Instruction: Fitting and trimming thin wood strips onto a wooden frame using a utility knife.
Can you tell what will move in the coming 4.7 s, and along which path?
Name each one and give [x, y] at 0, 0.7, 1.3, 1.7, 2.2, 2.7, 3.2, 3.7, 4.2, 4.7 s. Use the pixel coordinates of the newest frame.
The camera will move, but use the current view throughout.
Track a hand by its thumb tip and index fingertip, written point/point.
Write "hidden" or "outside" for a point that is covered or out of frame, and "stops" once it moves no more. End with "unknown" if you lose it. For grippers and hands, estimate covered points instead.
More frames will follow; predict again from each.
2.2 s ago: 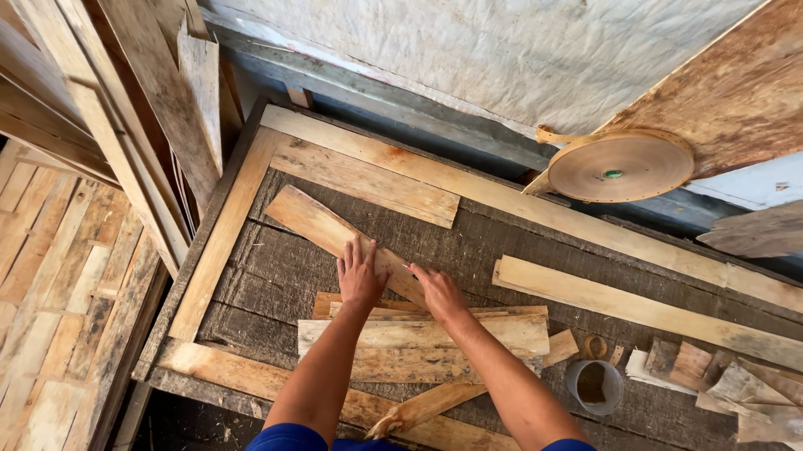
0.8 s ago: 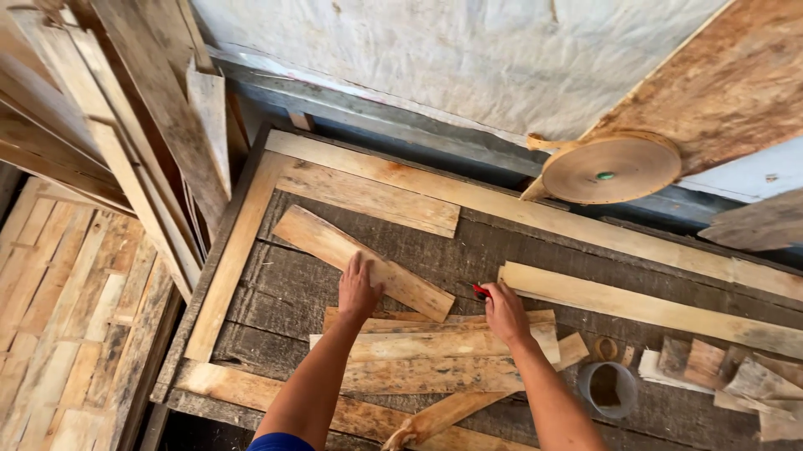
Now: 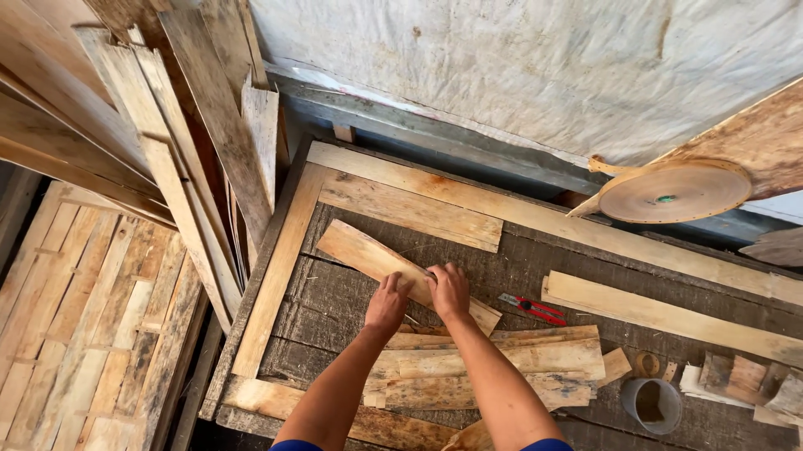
red utility knife: [533, 308] [533, 308] [533, 308] [533, 308] [524, 307] [449, 287] [444, 285] [464, 293] [475, 294] [449, 285]
thin wood sliver: hidden [382, 247] [388, 250] [417, 264] stops
left hand: [399, 298]/[412, 280] [397, 299]/[410, 275] [403, 298]/[410, 276] [418, 301]/[413, 273] stops
right hand: [426, 280]/[431, 271] [426, 273]/[424, 274] [427, 272]/[426, 273] [499, 286]/[497, 276] [530, 316]/[529, 305] [458, 291]/[450, 279] [462, 290]/[447, 275] [485, 302]/[466, 284] [488, 303]/[479, 288] [464, 291]/[451, 276]

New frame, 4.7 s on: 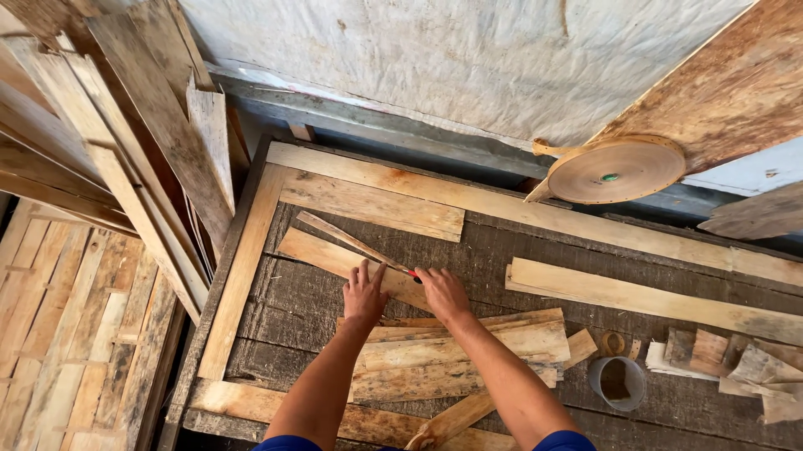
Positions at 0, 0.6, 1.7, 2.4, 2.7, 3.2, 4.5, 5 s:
red utility knife: [417, 276] [442, 287] [485, 283] stops
light orange wood strip: [370, 269] [372, 272] [370, 271] [368, 273] [370, 275] [373, 275] [371, 274] [371, 249]
thin wood sliver: [370, 251] [370, 251] [382, 252] [391, 240] [393, 237] [417, 196] hidden hidden
left hand: [390, 295]/[383, 261] [392, 294]/[384, 260] [389, 297]/[384, 263] [391, 297]/[382, 263] [394, 273]/[380, 259] [393, 215]/[397, 220] [376, 297]/[378, 261] [353, 265]/[366, 246]
right hand: [432, 281]/[420, 267] [464, 296]/[447, 278] [421, 284]/[421, 271] [426, 268]/[425, 269] [425, 260]/[423, 259] [438, 232]/[437, 236] [403, 305]/[408, 275] [405, 275]/[405, 253]

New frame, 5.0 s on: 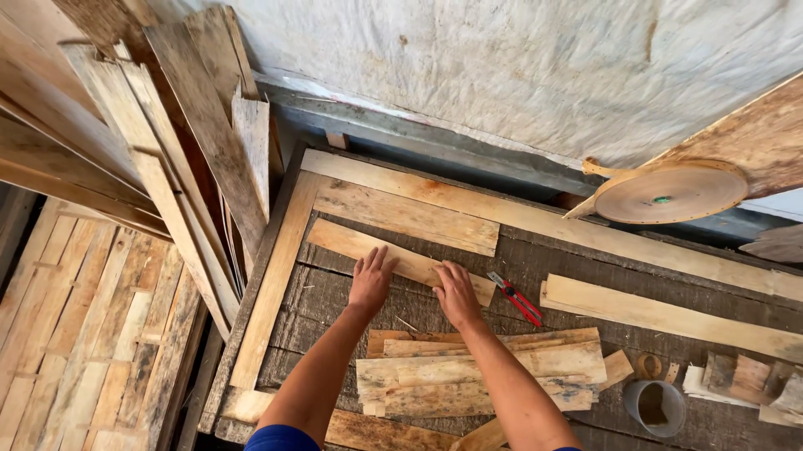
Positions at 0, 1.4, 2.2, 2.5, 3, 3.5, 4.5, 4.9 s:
red utility knife: [517, 299] [517, 299] [508, 291] [504, 288] [498, 275] [498, 276] [508, 363] [506, 368]
light orange wood strip: [400, 261] [396, 245] stops
left hand: [382, 277]/[395, 258] [390, 271]/[393, 245] [391, 271]/[393, 244] [389, 272]/[390, 244] [389, 271]/[391, 244] [391, 274]/[391, 247] [448, 383]/[453, 354] [444, 382]/[445, 357]
right hand: [435, 289]/[436, 267] [432, 268]/[432, 248] [499, 293]/[510, 275] [498, 291]/[508, 278] [492, 277]/[503, 266] [497, 279]/[503, 266] [499, 377]/[507, 357] [499, 389]/[513, 366]

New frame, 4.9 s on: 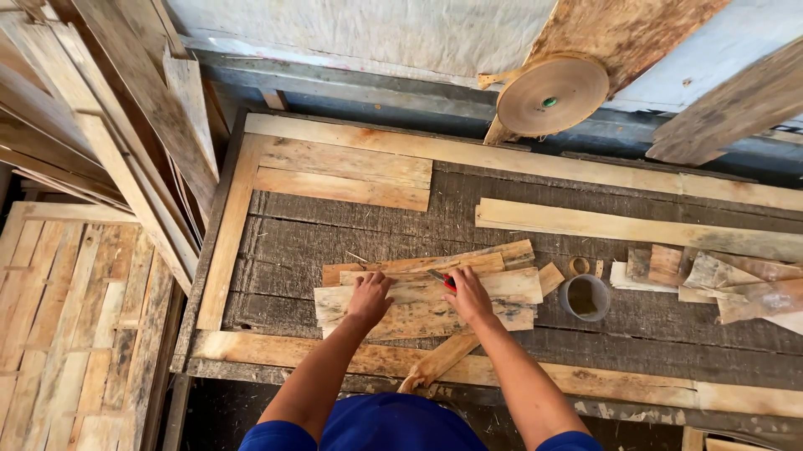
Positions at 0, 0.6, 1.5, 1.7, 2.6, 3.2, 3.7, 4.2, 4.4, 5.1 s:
red utility knife: [449, 283] [454, 277] [399, 233] [378, 227] [352, 217] [346, 217] stops
pale cream wood strip: [427, 294] [428, 295] [392, 250] [365, 235] [342, 221] [337, 220] stops
left hand: [393, 301]/[393, 281] [395, 291]/[394, 285] [358, 271]/[363, 232] [331, 255]/[332, 225] [308, 238]/[312, 209] [306, 234]/[307, 207] [303, 233]/[306, 207] stops
right hand: [442, 298]/[451, 277] [445, 287]/[454, 280] [384, 256]/[401, 233] [375, 253]/[380, 223] [352, 239]/[355, 204] [346, 237]/[350, 202] [345, 236]/[349, 207] stops

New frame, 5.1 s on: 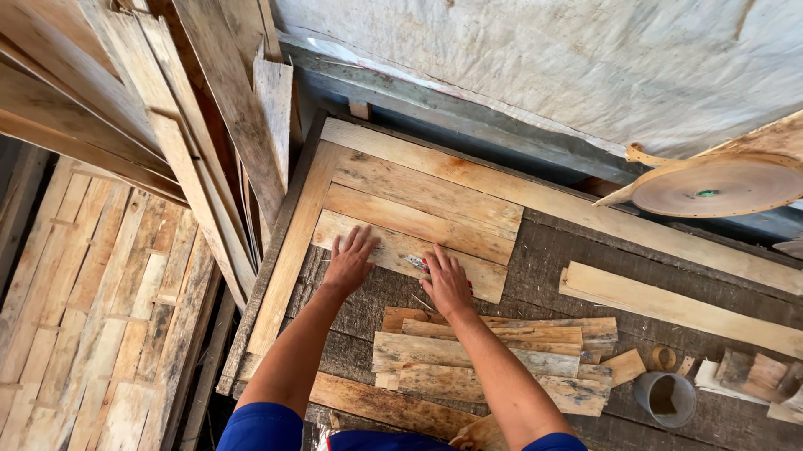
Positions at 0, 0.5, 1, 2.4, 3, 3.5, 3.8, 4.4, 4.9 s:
red utility knife: [425, 267] [426, 267] [426, 268] [518, 368] [518, 356] [520, 360] [536, 376] [670, 425] [702, 427]
greyish wood strip: [474, 358] [474, 358] [474, 358] [475, 365] [463, 343] [463, 343] [464, 344] [461, 343] [499, 344]
dark-speckled wood strip: [502, 388] [502, 388] [502, 388] [502, 388] [502, 388] [502, 388] [502, 388] [502, 388] [523, 386]
reddish-brown wood strip: [483, 332] [483, 332] [483, 332] [483, 332] [483, 332] [483, 332] [483, 332] [483, 332] [535, 336]
tan wood strip with dark stains: [581, 327] [581, 327] [581, 327] [581, 327] [581, 327] [581, 327] [581, 327] [581, 327] [600, 319]
translucent plastic cup: [665, 397] [665, 397] [665, 397] [665, 397] [665, 397] [665, 397] [665, 397] [669, 401] [668, 377]
left hand: [372, 266]/[378, 240] [373, 266]/[378, 239] [372, 266]/[378, 240] [438, 368]/[440, 346] [425, 319]/[430, 315] [455, 368]/[459, 318] [460, 373]/[473, 316] [530, 374]/[533, 326] [615, 385]/[612, 339]
right hand: [421, 281]/[427, 254] [421, 281]/[428, 254] [421, 282]/[427, 254] [507, 376]/[519, 361] [501, 364]/[522, 330] [515, 362]/[525, 335] [528, 378]/[548, 350] [666, 418]/[702, 419] [704, 412]/[707, 403]

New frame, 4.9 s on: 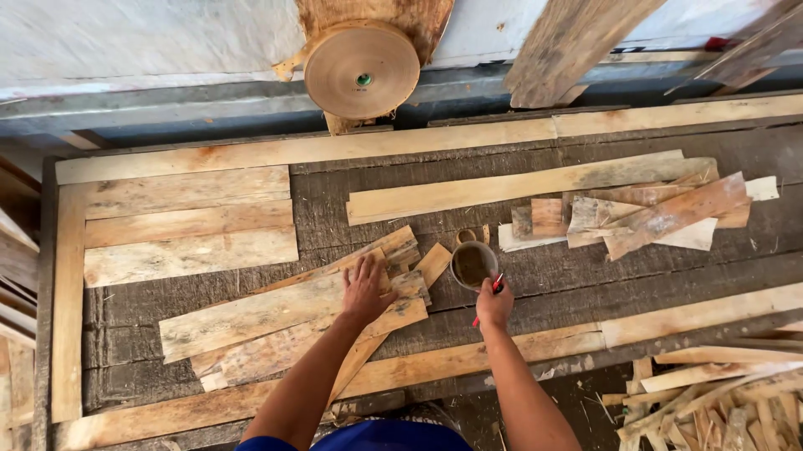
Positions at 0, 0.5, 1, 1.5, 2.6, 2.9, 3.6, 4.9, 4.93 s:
red utility knife: [494, 291] [458, 226] [386, 254] [342, 286] [461, 260] [488, 254] [344, 290] [246, 310] [246, 310]
greyish wood strip: [266, 311] [267, 316] [255, 324] [268, 320] [389, 283] [424, 276] [432, 279] stops
dark-speckled wood strip: [321, 336] [324, 338] [316, 345] [323, 341] [434, 315] [462, 307] [472, 310] stops
reddish-brown wood strip: [328, 284] [335, 271] [318, 283] hidden [255, 315] [255, 315] [246, 325] [107, 322] [107, 322]
tan wood strip with dark stains: [386, 246] [379, 249] [358, 257] [381, 253] [515, 250] [531, 244] stops
wood strip with frayed end: [359, 355] [359, 355] [359, 355] [359, 355] [451, 350] [475, 343] [488, 339] stops
translucent plastic cup: [474, 264] [436, 202] [425, 199] stops
left hand: [398, 294]/[381, 257] [374, 303]/[349, 258] [322, 339]/[296, 277] [305, 342]/[273, 284] [351, 291]/[332, 261] [385, 289]/[372, 257] [294, 334]/[277, 294] [190, 332]/[183, 297] [189, 332]/[183, 297]
right hand: [489, 277]/[493, 269] [450, 213]/[453, 210] [376, 251]/[376, 236] [342, 291]/[319, 264] [452, 267]/[453, 258] [473, 259]/[475, 235] [329, 300]/[333, 283] [235, 331]/[234, 281] [234, 331]/[234, 280]

